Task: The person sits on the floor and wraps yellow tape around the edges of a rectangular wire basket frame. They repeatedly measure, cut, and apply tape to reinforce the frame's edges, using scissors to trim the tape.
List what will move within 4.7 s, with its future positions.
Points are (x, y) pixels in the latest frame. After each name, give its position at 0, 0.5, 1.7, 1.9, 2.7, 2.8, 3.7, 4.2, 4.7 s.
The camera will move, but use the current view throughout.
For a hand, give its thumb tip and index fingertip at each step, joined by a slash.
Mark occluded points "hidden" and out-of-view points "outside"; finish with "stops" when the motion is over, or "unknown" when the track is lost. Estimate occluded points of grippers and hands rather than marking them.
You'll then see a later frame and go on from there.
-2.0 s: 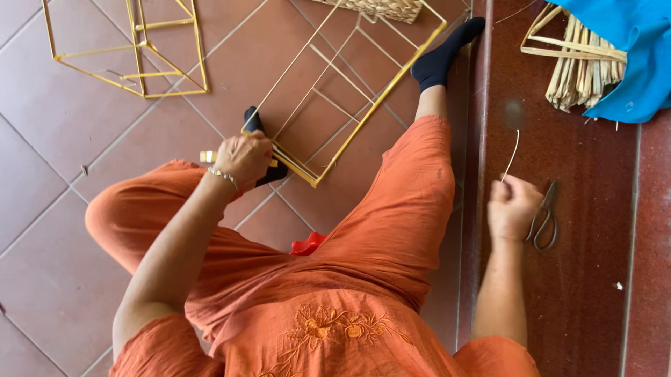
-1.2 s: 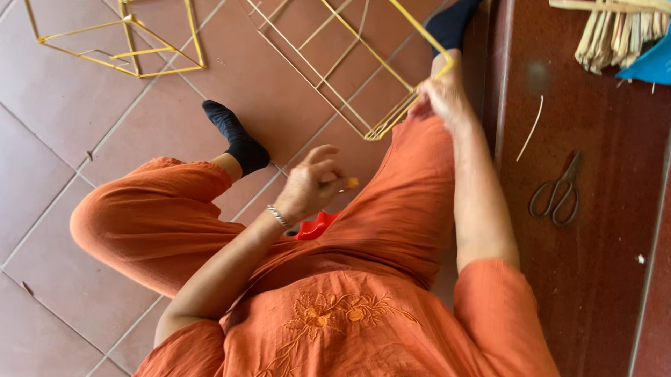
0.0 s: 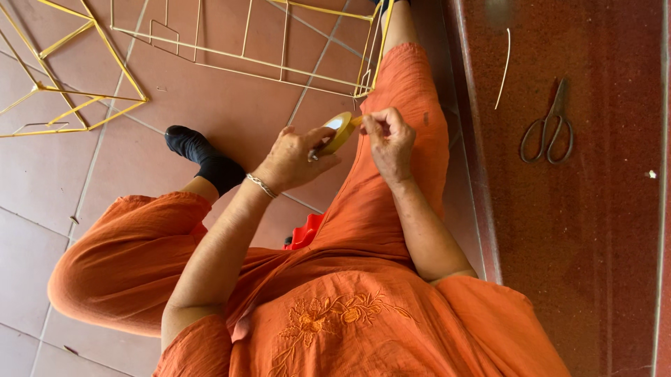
rectangular wire basket frame: (252, 37) (268, 27) outside outside outside outside outside (254, 12) (252, 18)
roll of yellow tape: (333, 134) (358, 110) (338, 92) (286, 83) (126, 98) (130, 97) (155, 125) (244, 184) (231, 175)
left hand: (338, 158)/(331, 128) (350, 118)/(351, 108) (347, 102)/(339, 94) (294, 78)/(282, 78) (154, 85)/(127, 91) (160, 81)/(124, 84) (176, 101)/(160, 105) (248, 164)/(239, 173) (249, 158)/(237, 155)
right hand: (365, 116)/(369, 121) (384, 95)/(389, 106) (383, 79)/(397, 69) (396, 75)/(410, 71) (411, 73)/(425, 65) (409, 72)/(424, 64) (412, 38)/(426, 38) outside outside

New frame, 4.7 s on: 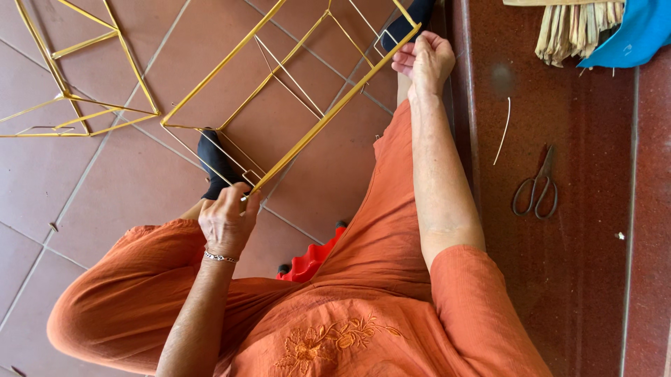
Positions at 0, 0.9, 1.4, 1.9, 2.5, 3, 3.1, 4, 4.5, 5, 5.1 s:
rectangular wire basket frame: (294, 79) (293, 74) (295, 73) (297, 72) (295, 65) (293, 56) (292, 55) (293, 42) (296, 54) (290, 66) (289, 69)
roll of yellow tape: (237, 207) (217, 212) hidden hidden hidden (251, 182) (217, 196) (219, 181) (218, 188) (212, 201) (212, 201)
left hand: (256, 192)/(245, 189) (255, 185)/(256, 184) (265, 186)/(257, 182) (261, 180)/(257, 180) (260, 177)/(257, 177) (252, 167)/(252, 163) (253, 168)/(256, 165) (265, 156)/(256, 161) (268, 163)/(259, 161) (260, 169)/(253, 178) (260, 170)/(253, 180)
right hand: (420, 31)/(418, 32) (352, 79)/(357, 68) (347, 83)/(345, 86) (329, 97)/(328, 94) (322, 106)/(325, 93) (319, 98)/(314, 100) (319, 97)/(314, 101) (267, 137)/(268, 144) (271, 140)/(261, 147) (337, 84)/(329, 96) (344, 78)/(343, 89)

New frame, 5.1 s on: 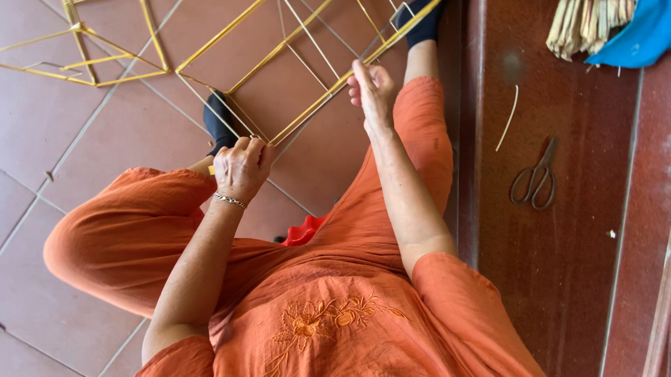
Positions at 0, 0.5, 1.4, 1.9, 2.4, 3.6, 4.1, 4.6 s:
rectangular wire basket frame: (306, 47) (317, 50) (323, 47) (316, 42) (312, 32) (316, 29) (302, 20) (297, 16)
roll of yellow tape: (220, 170) hidden hidden (216, 169) (218, 165) (223, 152) hidden hidden
left hand: (269, 144)/(261, 153) (260, 152)/(256, 157) (259, 150)/(256, 155) (264, 148)/(259, 154) (266, 144)/(260, 148) (270, 131)/(264, 135) (267, 121)/(248, 108) (248, 124)/(249, 140)
right hand: (357, 62)/(356, 73) (430, 22)/(422, 29) (432, 24)/(435, 21) (434, 16)/(442, 11) (434, 3)/(434, 3) (367, 54)/(383, 42) (261, 118)/(260, 113) (258, 114)/(265, 112)

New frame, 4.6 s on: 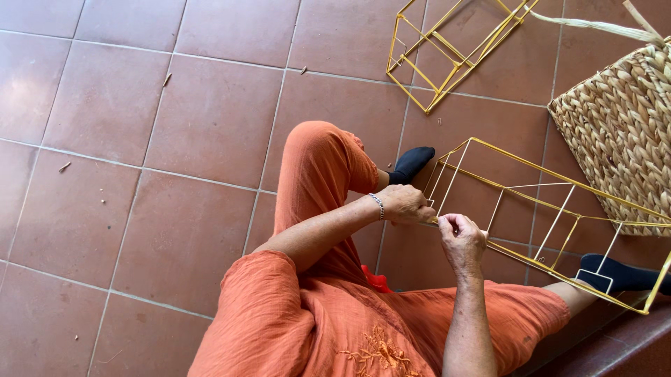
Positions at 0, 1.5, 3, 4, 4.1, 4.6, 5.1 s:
rectangular wire basket frame: (550, 222) (569, 202) (536, 235) (539, 243) (537, 242) (537, 237) (551, 245)
roll of yellow tape: hidden (572, 251) (406, 187) (394, 172) (388, 172) (394, 166) (410, 211)
left hand: (432, 216)/(413, 219) (581, 228)/(581, 235) (437, 205)/(407, 178) (432, 204)/(447, 209) (425, 207)/(441, 210) (436, 216)/(431, 209) (457, 262)/(456, 255)
right hand: (441, 218)/(445, 221) (629, 276)/(619, 278) (564, 331)/(561, 336) (572, 336)/(582, 342) (554, 327)/(567, 333) (538, 314)/(555, 327) (597, 323)/(615, 321)

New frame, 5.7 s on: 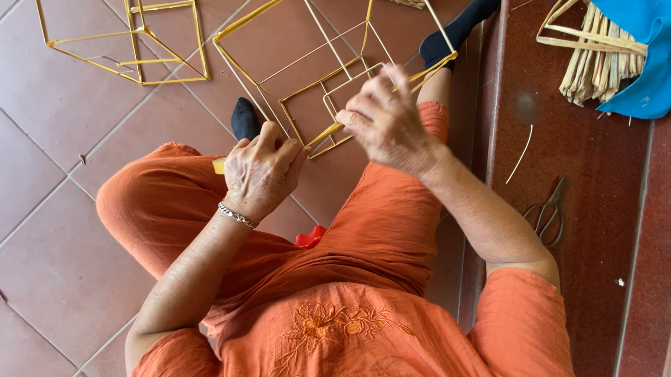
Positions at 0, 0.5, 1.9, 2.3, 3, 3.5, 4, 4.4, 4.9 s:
rectangular wire basket frame: (333, 68) (331, 56) (330, 53) (331, 51) (336, 49) (335, 51) (331, 50) (338, 48) (341, 55)
roll of yellow tape: (229, 167) (229, 160) (227, 162) (224, 151) (222, 144) (225, 150) (226, 158) (238, 168) (281, 152)
left hand: (308, 151)/(291, 158) (304, 144)/(291, 147) (299, 145)/(293, 139) (295, 134)/(292, 130) (292, 125)/(291, 123) (294, 130)/(291, 128) (294, 130)/(289, 125) (300, 134)/(296, 135) (299, 154)/(270, 107)
right hand: (342, 122)/(344, 118) (336, 121)/(335, 107) (378, 79)/(372, 62) (400, 62)/(393, 54) (433, 40)/(431, 28) (445, 41)/(435, 37) (448, 31)/(438, 53) (456, 39)/(462, 27) (299, 132)/(297, 127)

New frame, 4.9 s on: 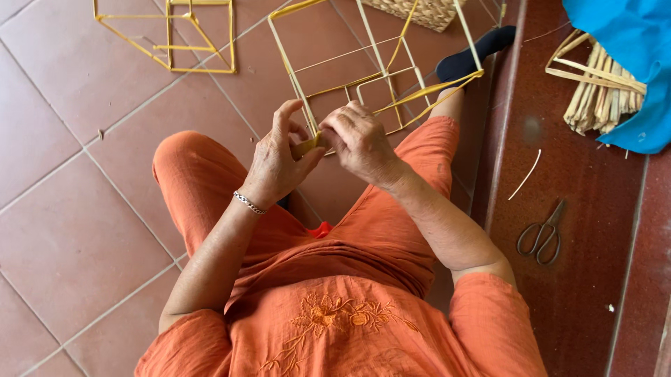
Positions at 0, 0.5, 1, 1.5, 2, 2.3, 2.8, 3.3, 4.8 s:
rectangular wire basket frame: (372, 65) (374, 71) (381, 59) (322, 58) (330, 80) (334, 81) (346, 79) (349, 80) (360, 89)
roll of yellow tape: (304, 149) (303, 165) (316, 143) (359, 102) (372, 128) (321, 134) (224, 137) (219, 131) (246, 171)
left hand: (320, 153)/(299, 105) (292, 162)/(303, 160) (309, 145)/(305, 167) (334, 96)/(350, 97) (369, 123)/(368, 125) (325, 122)/(322, 131) (232, 120)/(227, 129) (247, 124)/(222, 130) (293, 173)/(297, 172)
right hand: (324, 131)/(324, 126) (327, 127)/(333, 132) (322, 109)/(333, 116) (438, 65)/(430, 70) (426, 111)/(425, 113) (428, 114)/(427, 114) (437, 106)/(438, 109) (441, 103)/(441, 107) (430, 91)/(428, 94)

